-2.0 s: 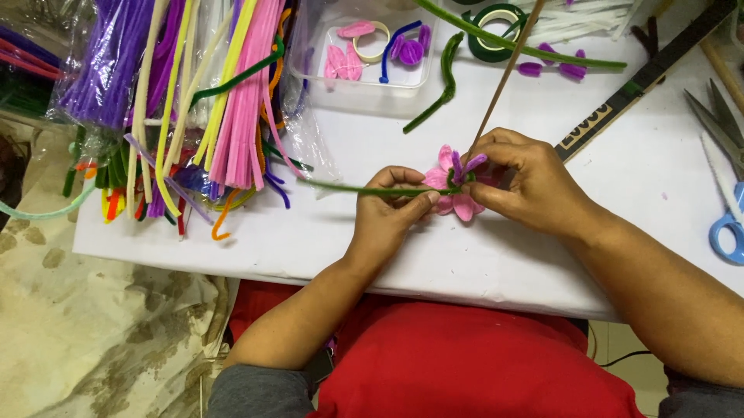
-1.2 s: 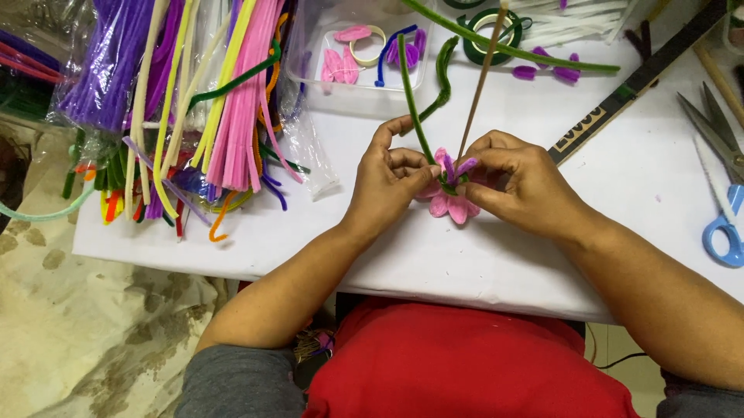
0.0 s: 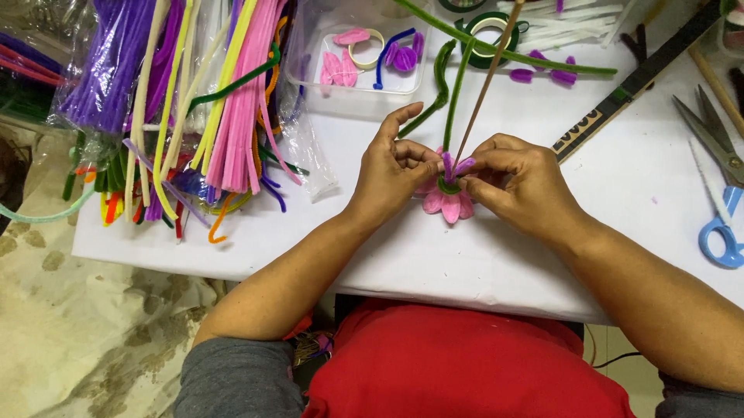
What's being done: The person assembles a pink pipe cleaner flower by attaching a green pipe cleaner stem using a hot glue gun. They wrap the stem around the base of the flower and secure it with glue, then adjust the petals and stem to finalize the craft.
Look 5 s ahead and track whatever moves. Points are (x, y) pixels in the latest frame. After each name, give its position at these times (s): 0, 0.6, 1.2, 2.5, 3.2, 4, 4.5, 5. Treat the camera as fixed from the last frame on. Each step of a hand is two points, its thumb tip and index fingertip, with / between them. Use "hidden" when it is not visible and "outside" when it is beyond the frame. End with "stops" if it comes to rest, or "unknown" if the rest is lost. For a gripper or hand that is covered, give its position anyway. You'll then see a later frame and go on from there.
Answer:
long green pipe cleaner: (452, 110) (500, 124) (569, 154) (562, 191) (449, 243) (428, 230) (428, 248) (440, 190)
left hand: (444, 167)/(422, 106) (434, 183)/(442, 120) (446, 192)/(443, 119) (439, 190)/(434, 121) (441, 189)/(434, 122) (446, 233)/(442, 137) (458, 231)/(446, 132) (434, 199)/(450, 127)
right hand: (465, 182)/(461, 171) (463, 178)/(459, 172) (460, 180)/(462, 150) (465, 191)/(461, 189) (452, 212)/(447, 210) (442, 204)/(443, 207) (450, 200)/(445, 202) (454, 183)/(466, 179)

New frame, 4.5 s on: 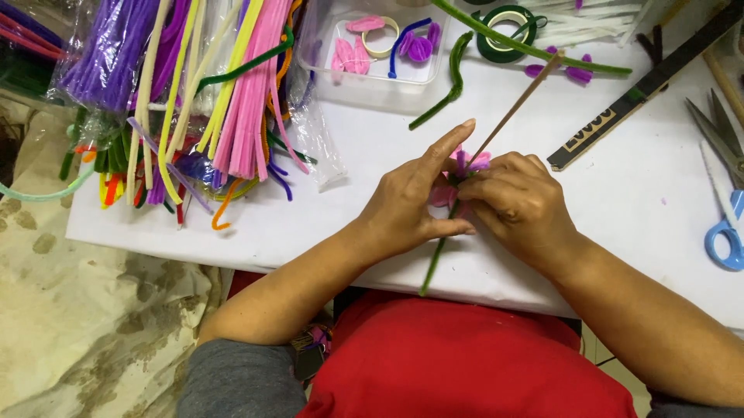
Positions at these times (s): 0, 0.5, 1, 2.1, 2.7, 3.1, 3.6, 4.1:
pink pipe cleaner flower on a wooden stick: (460, 174) (461, 181) (460, 182) (469, 184) (472, 185) (453, 170) (498, 136) (560, 90)
long green pipe cleaner: (441, 242) (456, 182) (458, 180) (462, 108) (530, 108) (586, 170) (562, 143) (531, 107)
short bent green pipe cleaner: (456, 81) (456, 81) (456, 81) (455, 81) (504, 76) (519, 86) stops
left hand: (471, 225)/(469, 123) (449, 192)/(472, 118) (441, 176)/(486, 107) (458, 177)/(477, 116) (466, 173)/(483, 111) (504, 210)/(505, 212) (463, 175)/(450, 171) (471, 101)/(474, 125)
right hand: (464, 194)/(460, 195) (470, 177)/(482, 173) (472, 173)/(478, 163) (482, 173)/(477, 156) (489, 163)/(481, 153) (483, 163)/(486, 162) (488, 173)/(488, 168) (545, 125)/(554, 118)

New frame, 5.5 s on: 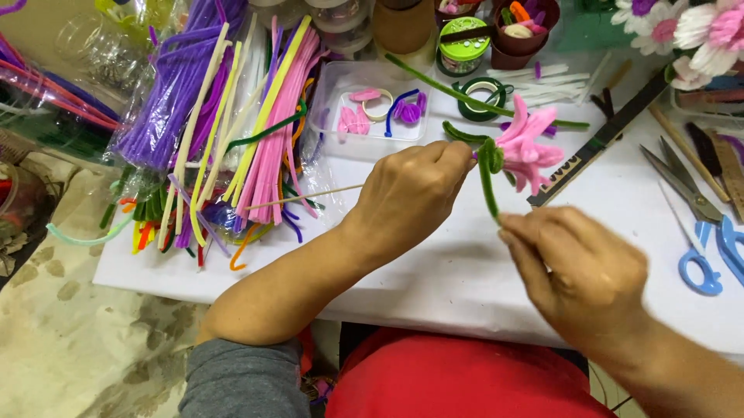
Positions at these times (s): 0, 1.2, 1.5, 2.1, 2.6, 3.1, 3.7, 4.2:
pink pipe cleaner flower on a wooden stick: (523, 146) (565, 217) (524, 240) (565, 253) (522, 168) (575, 277) (528, 148) (556, 322)
long green pipe cleaner: (487, 174) (525, 216) (496, 215) (521, 243) (484, 181) (525, 266) (488, 167) (514, 301)
left hand: (461, 161)/(454, 167) (483, 215)/(476, 213) (459, 220)/(464, 224) (487, 247)/(471, 241) (468, 188)/(448, 185) (490, 265)/(480, 258) (460, 183)/(452, 187) (482, 285)/(477, 288)
right hand: (505, 224)/(506, 215) (564, 216)/(511, 212) (511, 173)/(517, 171) (552, 199)/(505, 218) (488, 218)/(500, 215) (506, 227)/(500, 232) (496, 213)/(504, 214) (503, 253)/(503, 261)

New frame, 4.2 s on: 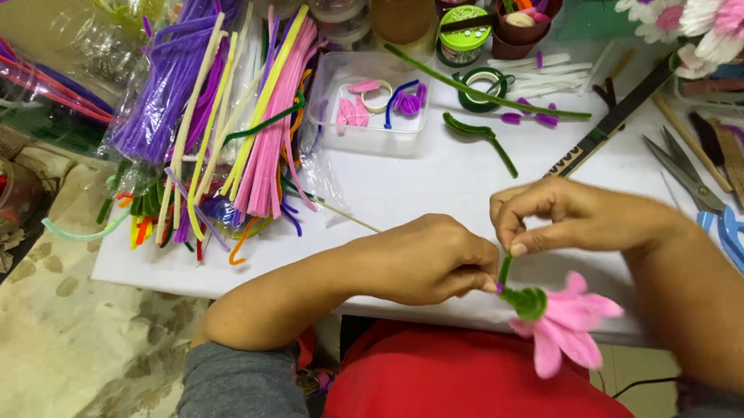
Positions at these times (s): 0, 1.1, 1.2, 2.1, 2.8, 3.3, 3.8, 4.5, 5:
pink pipe cleaner flower on a wooden stick: (564, 319) outside outside outside outside outside outside outside outside
long green pipe cleaner: (521, 298) outside outside (600, 37) outside (616, 11) (641, 2) (576, 1) (509, 28)
left hand: (489, 282)/(483, 286) (534, 11)/(548, 43) (523, 12)/(538, 45) (539, 76)/(536, 119) (579, 89)/(581, 71) (556, 92)/(567, 111) (568, 76)/(574, 73) (529, 48)/(538, 2) (519, 52)/(516, 51)
right hand: (509, 250)/(510, 257) outside outside (564, 63)/(602, 32) (581, 29)/(620, 49) (579, 76)/(598, 59) (575, 26)/(617, 54) (540, 60)/(544, 44) (513, 98)/(537, 65)

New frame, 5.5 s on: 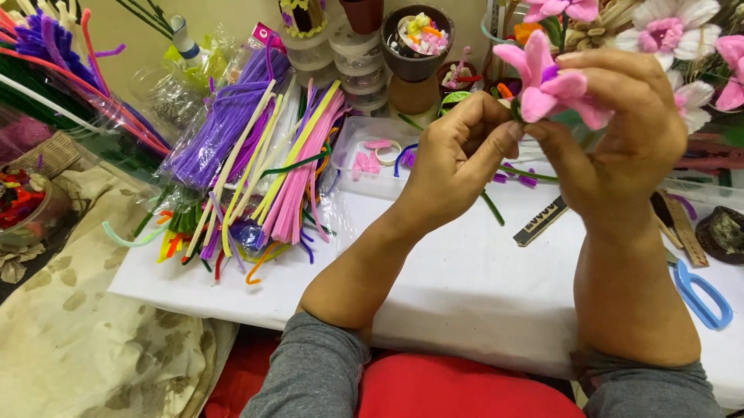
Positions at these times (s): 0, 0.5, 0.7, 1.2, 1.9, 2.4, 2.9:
pink pipe cleaner flower on a wooden stick: (550, 84) (562, 86) (561, 89) (574, 92) (561, 76) (564, 77) (471, 54)
long green pipe cleaner: (517, 111) (540, 121) (542, 124) (550, 128) (539, 108) (539, 114) (464, 70)
left hand: (519, 129)/(508, 140) (528, 130)/(512, 147) (529, 132)/(513, 153) (535, 151)/(531, 154) (532, 133)/(534, 128) (543, 142)/(533, 138) (461, 97)/(468, 86)
right hand: (527, 116)/(566, 79) (543, 144)/(584, 77) (544, 122)/(581, 81) (542, 129)/(581, 94) (542, 120)/(569, 68) (548, 105)/(573, 72) (687, 123)/(697, 82)

